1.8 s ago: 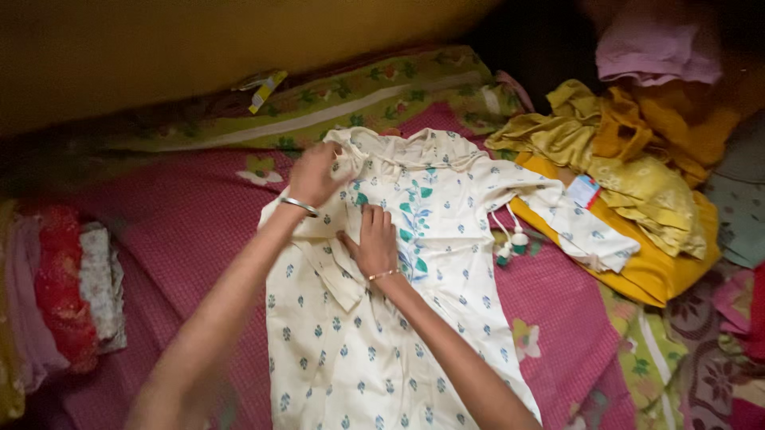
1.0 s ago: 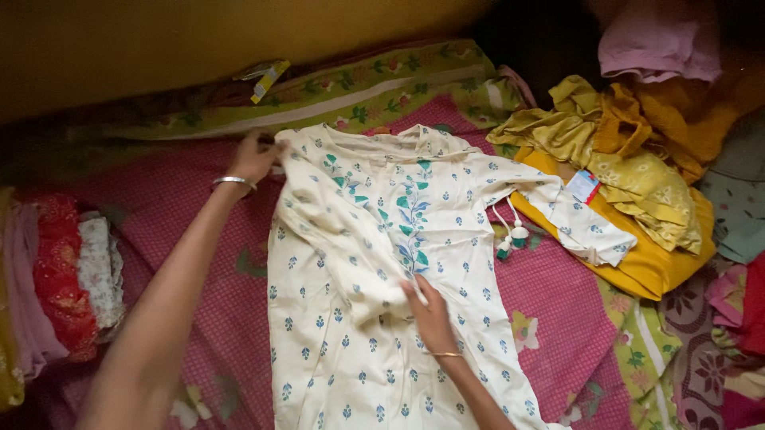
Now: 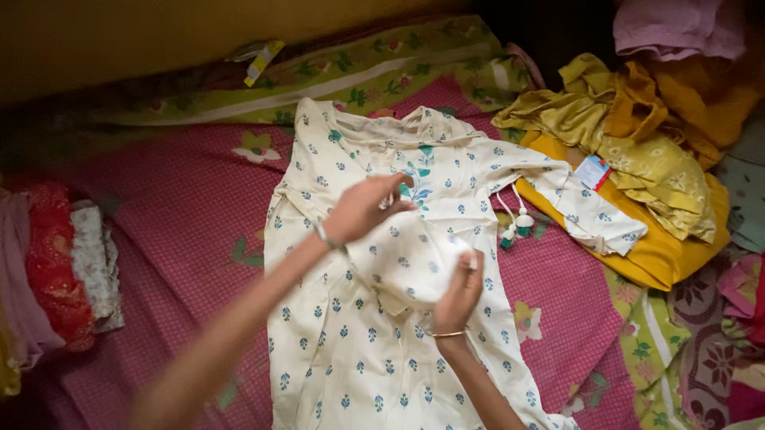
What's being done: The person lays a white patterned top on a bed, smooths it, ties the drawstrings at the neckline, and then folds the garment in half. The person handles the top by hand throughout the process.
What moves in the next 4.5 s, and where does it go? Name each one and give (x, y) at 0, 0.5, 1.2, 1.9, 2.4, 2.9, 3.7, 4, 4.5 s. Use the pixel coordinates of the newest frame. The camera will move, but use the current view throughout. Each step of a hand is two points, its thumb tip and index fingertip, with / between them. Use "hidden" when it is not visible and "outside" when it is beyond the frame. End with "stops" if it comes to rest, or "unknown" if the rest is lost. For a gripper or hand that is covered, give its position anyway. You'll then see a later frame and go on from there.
left hand: (411, 208)/(412, 184) (273, 239)/(294, 207) (315, 127)/(340, 106) (328, 136)/(312, 119) (307, 123)/(303, 125) (312, 145)/(313, 139) (355, 240)/(321, 162) (340, 233)/(294, 173) (334, 244)/(300, 190)
right hand: (467, 257)/(457, 254) (264, 358)/(241, 343) (437, 309)/(422, 304) (440, 311)/(451, 298) (360, 299)/(364, 260) (363, 297)/(375, 243) (362, 295)/(374, 247) (364, 293)/(373, 246) (306, 242)/(296, 186)

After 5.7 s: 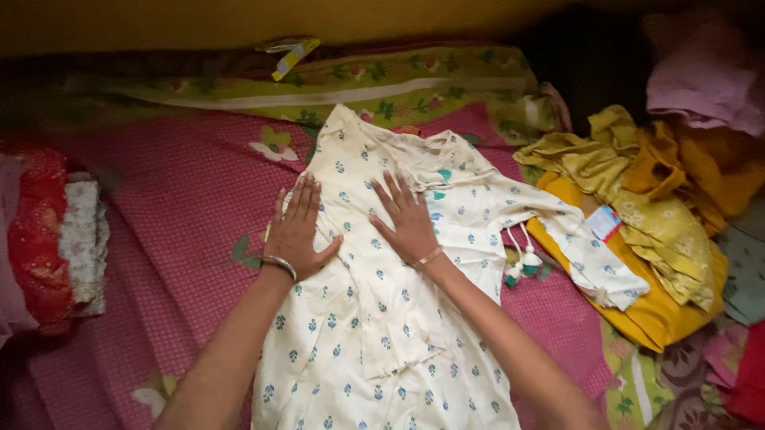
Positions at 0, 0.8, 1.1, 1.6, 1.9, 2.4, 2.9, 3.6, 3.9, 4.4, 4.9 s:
left hand: (340, 238)/(314, 182) (341, 222)/(316, 173) (410, 184)/(408, 193) (377, 177)/(385, 185) (379, 175)/(388, 182) (398, 183)/(401, 185) (388, 219)/(386, 216) (388, 220)/(388, 220) (401, 232)/(394, 218) (397, 225)/(392, 223) (380, 221)/(374, 216)
right hand: (370, 219)/(374, 180) (416, 199)/(428, 190) (415, 226)/(421, 216) (508, 247)/(509, 247) (573, 258)/(578, 252) (489, 292)/(478, 277) (393, 204)/(386, 212) (397, 236)/(389, 245) (401, 245)/(384, 250) (524, 190)/(517, 193) (645, 205)/(639, 207)

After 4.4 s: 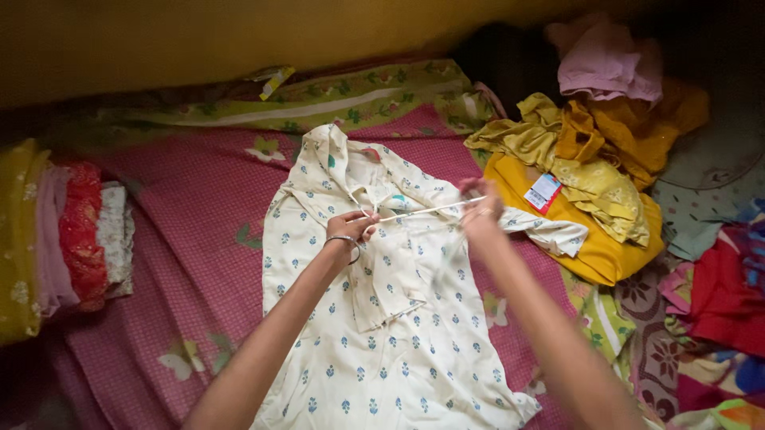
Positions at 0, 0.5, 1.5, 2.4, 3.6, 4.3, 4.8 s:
left hand: (378, 217)/(374, 217) (364, 216)/(359, 214) (366, 216)/(361, 218) (351, 215)/(353, 217) stops
right hand: (486, 180)/(480, 183) (589, 178)/(583, 180) (423, 173)/(424, 168) (359, 187)/(358, 191) (451, 185)/(456, 183) (488, 108)/(481, 98) (376, 177)/(367, 178)

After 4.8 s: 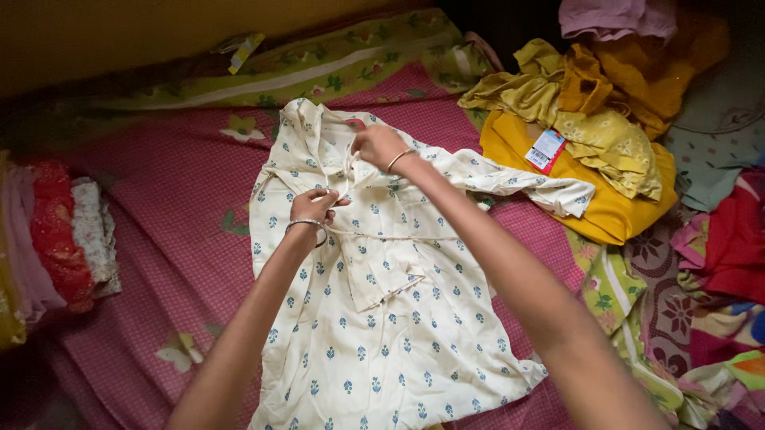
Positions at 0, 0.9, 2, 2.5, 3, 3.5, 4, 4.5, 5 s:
left hand: (337, 191)/(334, 193) (327, 181)/(317, 183) (347, 194)/(350, 197) (342, 188)/(339, 178) (327, 183)/(322, 182) (317, 152)/(325, 157) (329, 150)/(335, 150) (353, 163)/(355, 155) (352, 165)/(354, 158)
right hand: (361, 150)/(351, 151) (372, 180)/(340, 164) (368, 217)/(366, 207) (369, 190)/(368, 187) (386, 173)/(390, 169) (391, 176)/(392, 177) (394, 173)/(396, 173) (379, 150)/(371, 155) (361, 161)/(362, 156)

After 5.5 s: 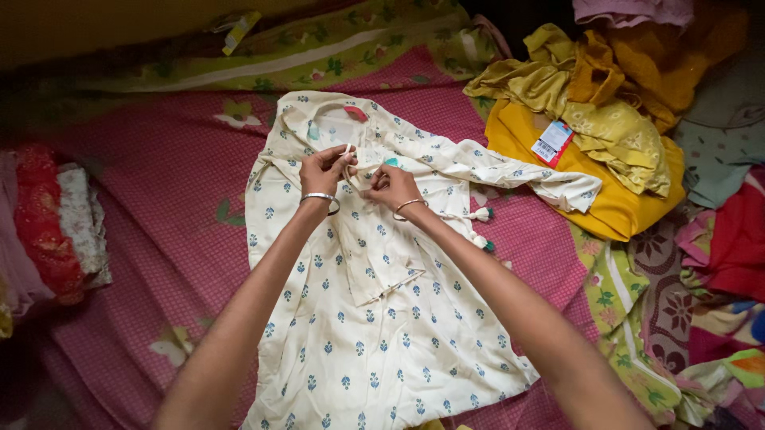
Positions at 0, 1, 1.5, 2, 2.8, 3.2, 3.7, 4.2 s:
left hand: (348, 155)/(352, 148) (338, 155)/(343, 143) (338, 157)/(343, 143) (358, 161)/(364, 154) (357, 158)/(364, 166) (353, 155)/(357, 158) (352, 169)/(353, 171) (359, 177)/(358, 161)
right hand: (364, 194)/(375, 187) (405, 128)/(405, 139) (401, 133)/(393, 140) (359, 144)/(353, 137) (366, 156)/(360, 153) (363, 161)/(362, 158) (362, 182)/(362, 181) (363, 177)/(352, 171)

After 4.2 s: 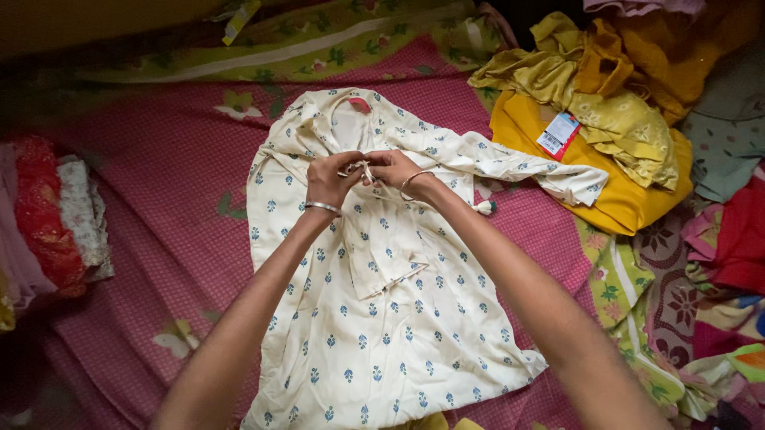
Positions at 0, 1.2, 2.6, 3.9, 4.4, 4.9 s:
white patterned top: (369, 245) (372, 245) (370, 247) (366, 222) (366, 242) (364, 245)
left hand: (362, 171)/(360, 155) (321, 175)/(323, 177) (327, 109)/(326, 100) (311, 170)/(307, 161) (317, 183)/(313, 184) (297, 200)/(307, 190)
right hand: (366, 171)/(355, 165) (424, 149)/(422, 150) (416, 133)/(420, 119) (389, 210)/(417, 183) (309, 237)/(307, 218) (315, 260)/(331, 223)

